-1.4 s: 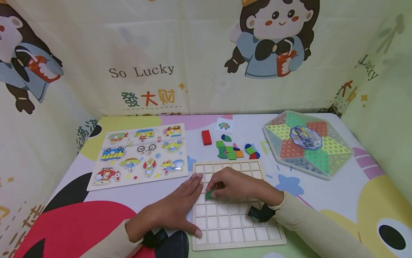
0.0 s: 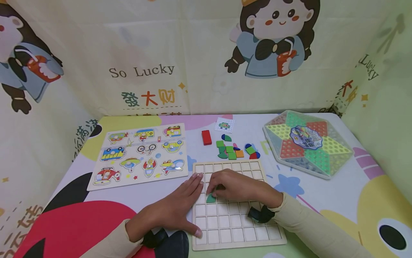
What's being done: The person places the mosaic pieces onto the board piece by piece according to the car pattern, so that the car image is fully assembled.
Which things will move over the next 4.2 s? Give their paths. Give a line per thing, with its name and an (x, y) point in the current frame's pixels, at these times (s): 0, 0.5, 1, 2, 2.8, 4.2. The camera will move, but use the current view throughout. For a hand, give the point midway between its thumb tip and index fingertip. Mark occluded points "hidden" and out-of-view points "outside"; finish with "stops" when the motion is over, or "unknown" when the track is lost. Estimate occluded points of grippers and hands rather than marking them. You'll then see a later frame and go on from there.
right hand: (209, 198) (212, 188) (225, 171) (248, 150) (245, 149) (243, 153)

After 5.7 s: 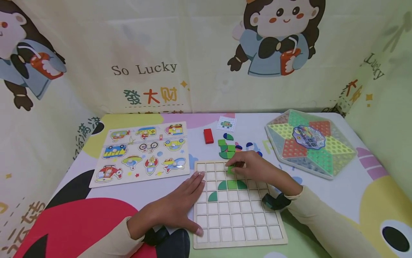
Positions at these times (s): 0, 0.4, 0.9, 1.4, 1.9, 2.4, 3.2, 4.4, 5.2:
light green square tile: (230, 171) (228, 180) (222, 193) (221, 197) stops
right hand: (229, 170) (226, 181) (220, 195) (220, 199) (221, 196) (224, 188) (235, 164) (237, 153) (238, 153)

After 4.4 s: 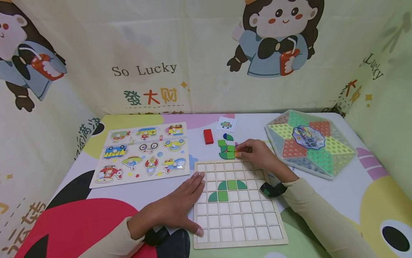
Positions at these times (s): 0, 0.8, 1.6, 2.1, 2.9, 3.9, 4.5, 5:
orange square tile: (238, 154) (238, 154) (238, 154) (237, 166) (233, 184) (231, 195) stops
right hand: (237, 153) (238, 154) (238, 154) (237, 165) (231, 183) (230, 197) (231, 196) (240, 179)

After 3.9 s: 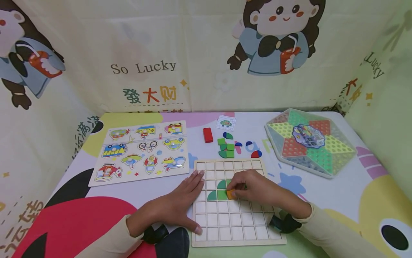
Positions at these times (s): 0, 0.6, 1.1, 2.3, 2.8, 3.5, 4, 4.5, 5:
right hand: (229, 196) (230, 194) (240, 177) (256, 153) (255, 154) (255, 156) (256, 148) (253, 149) (249, 157)

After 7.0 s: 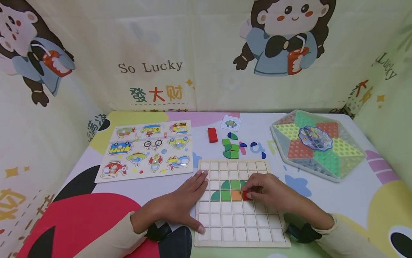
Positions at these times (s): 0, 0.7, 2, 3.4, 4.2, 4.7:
right hand: (245, 197) (244, 197) (252, 173) (238, 136) (234, 134) (233, 137)

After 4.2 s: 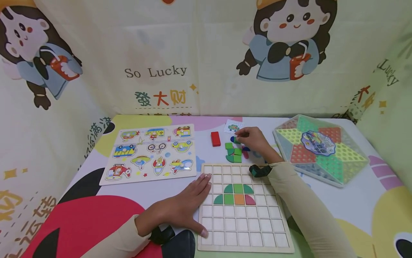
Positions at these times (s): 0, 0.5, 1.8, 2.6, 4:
dark green quarter-circle tile: (237, 140) (236, 140) (247, 145) (253, 164) (259, 197)
right hand: (237, 137) (236, 141) (248, 144) (254, 163) (260, 198)

